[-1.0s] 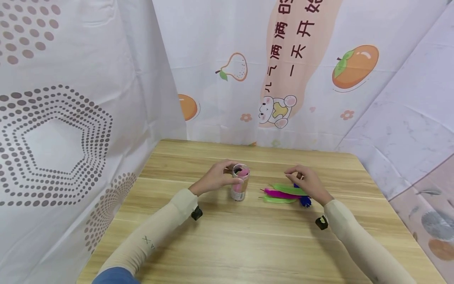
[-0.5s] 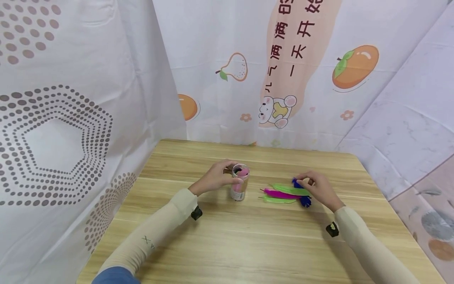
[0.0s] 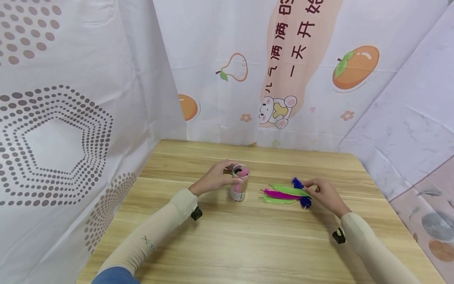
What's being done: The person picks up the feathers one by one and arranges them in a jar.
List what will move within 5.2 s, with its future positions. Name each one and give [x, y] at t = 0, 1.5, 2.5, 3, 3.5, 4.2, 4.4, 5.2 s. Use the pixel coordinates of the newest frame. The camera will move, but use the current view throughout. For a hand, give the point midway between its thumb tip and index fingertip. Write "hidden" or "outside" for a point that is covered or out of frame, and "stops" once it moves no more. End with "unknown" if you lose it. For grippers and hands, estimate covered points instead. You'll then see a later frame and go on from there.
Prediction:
light green feather: [290, 190] [289, 190] [289, 181] [289, 175] [288, 170] [285, 166] [282, 165] [274, 164]
right hand: [303, 189] [305, 194] [307, 181] [308, 176] [307, 171] [304, 167] [302, 166] [294, 164]

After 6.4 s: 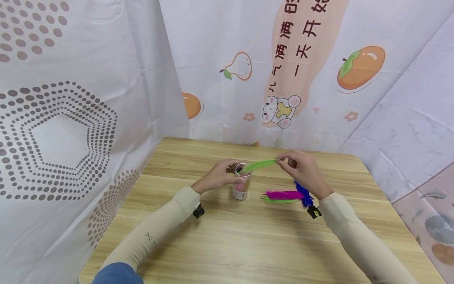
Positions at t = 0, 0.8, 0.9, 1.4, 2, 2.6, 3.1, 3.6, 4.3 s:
light green feather: [258, 165] [244, 173] [243, 174] [240, 182] stops
right hand: [276, 162] [251, 169] [249, 170] [241, 173] [245, 171] [264, 172] [277, 178] [288, 185] [294, 194]

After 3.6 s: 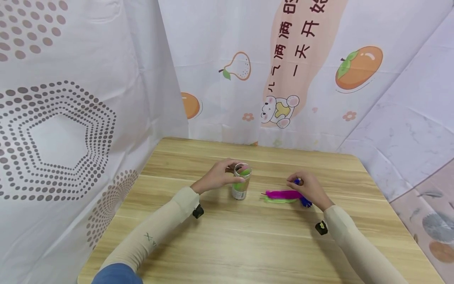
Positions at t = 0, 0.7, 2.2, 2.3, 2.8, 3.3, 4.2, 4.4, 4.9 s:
magenta feather: [283, 195] [283, 195] [283, 188] [283, 187] [286, 182] [286, 180] [282, 169] [280, 168] [278, 165]
right hand: [287, 184] [293, 193] [297, 190] [298, 188] [300, 182] [299, 178] [299, 168] [298, 167] [296, 164]

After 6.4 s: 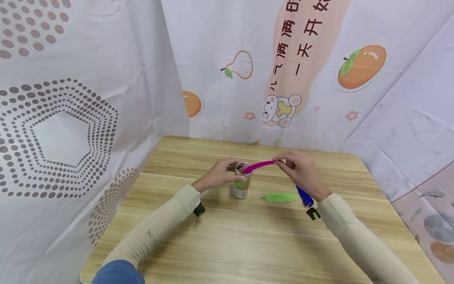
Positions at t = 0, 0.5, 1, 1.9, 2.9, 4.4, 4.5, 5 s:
magenta feather: [258, 165] [248, 170] [243, 172] [241, 182] stops
right hand: [274, 163] [260, 166] [247, 170] [241, 170] [277, 173] [306, 193] [306, 192] [306, 197]

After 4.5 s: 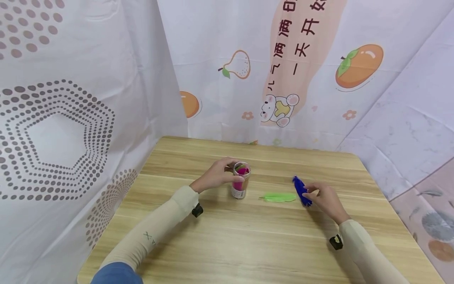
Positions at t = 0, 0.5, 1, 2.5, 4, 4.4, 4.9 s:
dark blue feather: [302, 191] [301, 190] [300, 190] [296, 185] [286, 174] [283, 171] [277, 168]
right hand: [305, 192] [304, 197] [307, 203] [309, 188] [302, 176] [299, 172] [293, 169]

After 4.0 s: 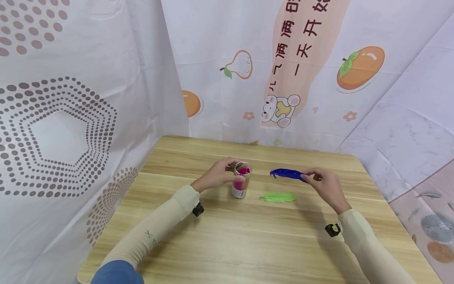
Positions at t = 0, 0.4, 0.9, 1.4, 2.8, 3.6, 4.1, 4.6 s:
dark blue feather: [287, 174] [284, 171] [278, 168] [273, 165] [253, 166] [241, 175] [240, 181] [240, 181]
right hand: [303, 176] [300, 173] [294, 170] [289, 167] [269, 163] [259, 164] [250, 169] [267, 175]

